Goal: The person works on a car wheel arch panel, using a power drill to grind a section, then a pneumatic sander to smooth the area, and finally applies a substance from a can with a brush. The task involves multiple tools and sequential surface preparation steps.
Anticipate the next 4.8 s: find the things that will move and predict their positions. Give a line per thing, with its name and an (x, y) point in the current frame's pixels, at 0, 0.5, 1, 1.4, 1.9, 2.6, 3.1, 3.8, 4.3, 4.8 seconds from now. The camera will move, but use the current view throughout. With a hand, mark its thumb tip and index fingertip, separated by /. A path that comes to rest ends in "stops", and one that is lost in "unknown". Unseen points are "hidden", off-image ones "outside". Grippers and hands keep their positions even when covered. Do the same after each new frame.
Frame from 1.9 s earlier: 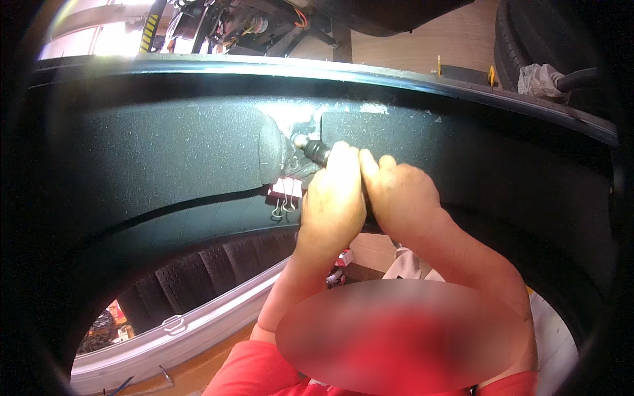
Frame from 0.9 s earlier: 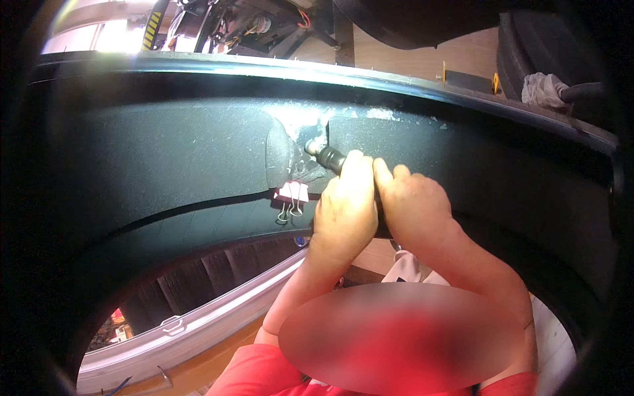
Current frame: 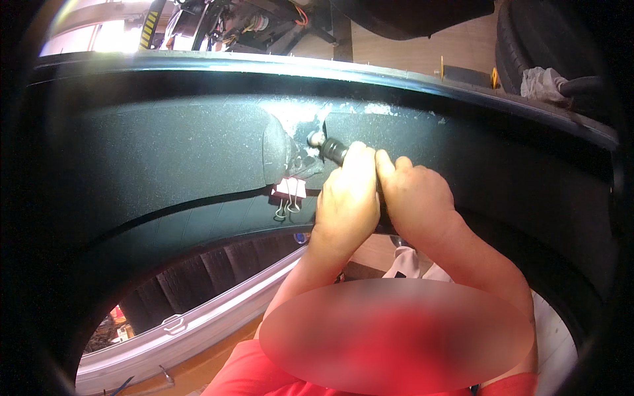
black pneumatic grinder: (338, 152) (319, 147) (318, 132) (324, 135) (324, 135) (326, 136) (339, 132) (331, 141) (339, 155) (328, 155)
left hand: (372, 172)/(373, 162) (351, 167)/(353, 154) (355, 155)/(356, 138) (359, 162)/(359, 147) (359, 161)/(359, 148) (360, 164)/(362, 147) (372, 154)/(371, 145) (366, 162)/(366, 150) (372, 177)/(373, 165) (368, 176)/(369, 164)
right hand: (390, 182)/(389, 168) (368, 181)/(371, 161) (372, 169)/(374, 150) (374, 176)/(378, 153) (378, 174)/(377, 153) (376, 174)/(379, 157) (388, 170)/(389, 152) (389, 180)/(384, 151) (396, 187)/(394, 168) (389, 185)/(389, 171)

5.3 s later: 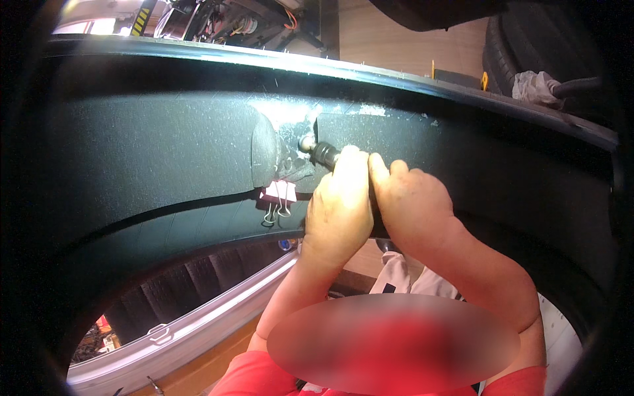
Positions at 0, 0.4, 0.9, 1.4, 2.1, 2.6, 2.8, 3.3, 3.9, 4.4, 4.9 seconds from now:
black pneumatic grinder: (328, 155) (327, 154) (330, 147) (332, 138) (325, 148) (323, 143) (318, 152) (314, 144) (304, 147) (306, 140) (308, 132)
left hand: (363, 178)/(365, 164) (361, 178)/(366, 161) (365, 174)/(367, 158) (365, 168)/(366, 153) (359, 171)/(358, 161) (357, 173)/(359, 159) (351, 175)/(354, 161) (349, 174)/(352, 155) (341, 173)/(343, 145) (347, 162)/(346, 143) (348, 159)/(349, 145)
right hand: (384, 190)/(385, 174) (384, 188)/(386, 170) (386, 183)/(387, 168) (383, 181)/(385, 165) (382, 185)/(381, 168) (378, 185)/(376, 167) (372, 188)/(373, 171) (367, 187)/(369, 165) (360, 181)/(361, 156) (363, 182)/(365, 160) (367, 177)/(366, 153)

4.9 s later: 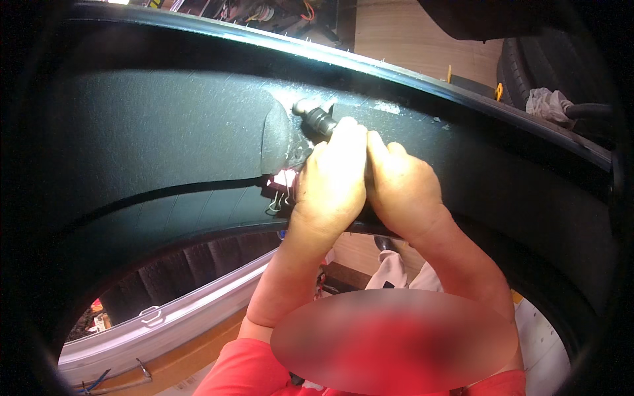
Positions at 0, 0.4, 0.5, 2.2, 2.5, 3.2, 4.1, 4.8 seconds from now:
black pneumatic grinder: (323, 124) (324, 147) (331, 133) hidden hidden (539, 295) hidden hidden
blue air hose with metal coupler: hidden hidden hidden (367, 338) (348, 290) (347, 294) (373, 301) (413, 334)
left hand: (361, 155)/(364, 141) (366, 159)/(368, 152) (366, 161)/(370, 149) (358, 343)/(371, 332) (353, 300)/(358, 286) (351, 298)/(360, 289) (369, 309)/(391, 290) (420, 343)/(426, 333)

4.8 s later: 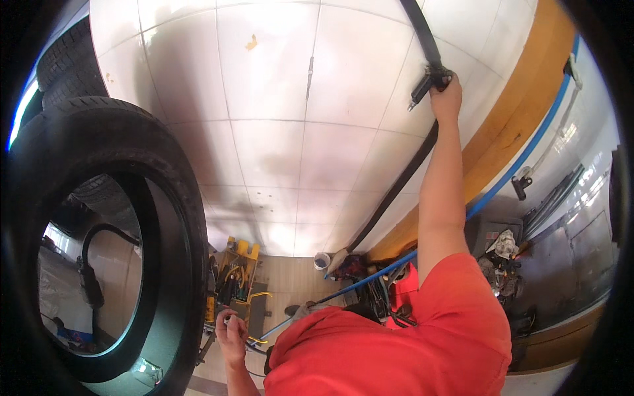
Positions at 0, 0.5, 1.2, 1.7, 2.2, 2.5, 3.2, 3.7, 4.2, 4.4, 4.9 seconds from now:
blue air hose with metal coupler: (230, 323) (224, 328) (248, 327) (272, 330) (304, 323) (257, 317) (243, 349) (207, 334) (214, 344) (214, 354) (198, 321)
black air vacuum gun with red collar and ribbed hose: (435, 79) (385, 120) (221, 262) (268, 280) (309, 279) (219, 274) (194, 341) (160, 343) (163, 347) (160, 357) (146, 312)
left hand: (232, 316)/(234, 314) (231, 327)/(229, 322) (259, 324)/(250, 318) (283, 326)/(274, 319) (313, 319)/(305, 318) (273, 305)/(277, 309) (273, 375)/(271, 376) (274, 383)/(274, 382) (269, 377)/(269, 377) stops

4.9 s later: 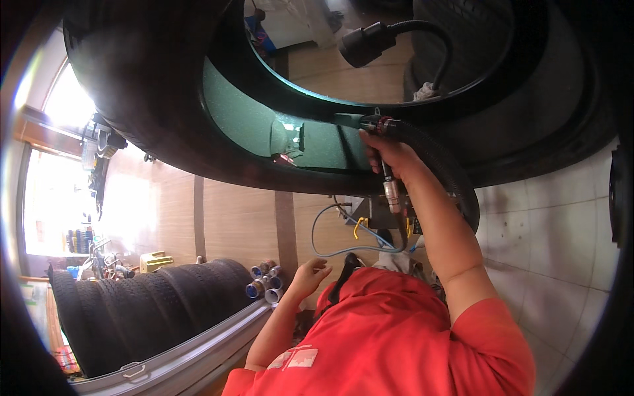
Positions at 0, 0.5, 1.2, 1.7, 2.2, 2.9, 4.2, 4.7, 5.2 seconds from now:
blue air hose with metal coupler: (393, 196) (403, 176) (415, 164) (397, 189) (348, 244) (363, 245) (323, 259) (317, 262) (321, 256)
black air vacuum gun with red collar and ribbed hose: (377, 125) (372, 110) (359, 111) (364, 129) (347, 155) (369, 170) (345, 177) (329, 180) (332, 162)
left hand: (329, 269)/(323, 262) (371, 225)/(363, 210) (343, 150)/(327, 138) (346, 154)/(330, 141) (334, 167)/(325, 143) (339, 175)/(336, 170) (313, 275)/(309, 268) (306, 270)/(302, 265) (303, 282)/(297, 275)
right hand: (359, 135)/(367, 145) (353, 123)/(361, 131) (351, 129)/(362, 134) (348, 142)/(359, 155) (342, 160)/(342, 156) (376, 171)/(370, 154) (348, 182)/(345, 160) (330, 179)/(329, 159) (324, 174)/(324, 151)

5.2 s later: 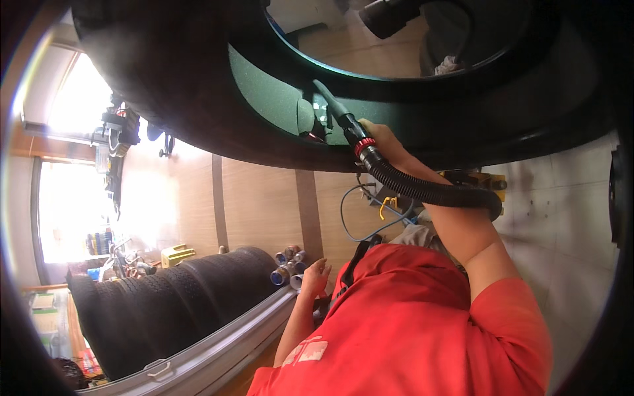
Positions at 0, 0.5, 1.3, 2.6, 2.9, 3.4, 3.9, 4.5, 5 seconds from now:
blue air hose with metal coupler: (352, 237) (368, 186) (389, 198) (424, 186) (424, 170) (429, 152) (448, 155) (448, 156) (423, 178)
black air vacuum gun with red collar and ribbed hose: (359, 138) (361, 117) (388, 125) (408, 125) (398, 105) (395, 98) (403, 110) (414, 109) (373, 122)
left hand: (330, 266)/(324, 259) (322, 270)/(316, 265) (326, 269)/(322, 261) (328, 275)/(323, 270) (339, 268)/(335, 261) (350, 188)/(346, 165) (283, 115)/(287, 108) (278, 121)/(282, 113) (283, 117)/(293, 102)
right hand: (350, 151)/(349, 127) (337, 131)/(346, 141) (371, 126)/(369, 125) (393, 136)/(399, 142) (380, 123)/(385, 136) (378, 120)/(382, 129) (390, 126)/(399, 141) (397, 122)/(401, 135) (370, 145)/(371, 139)

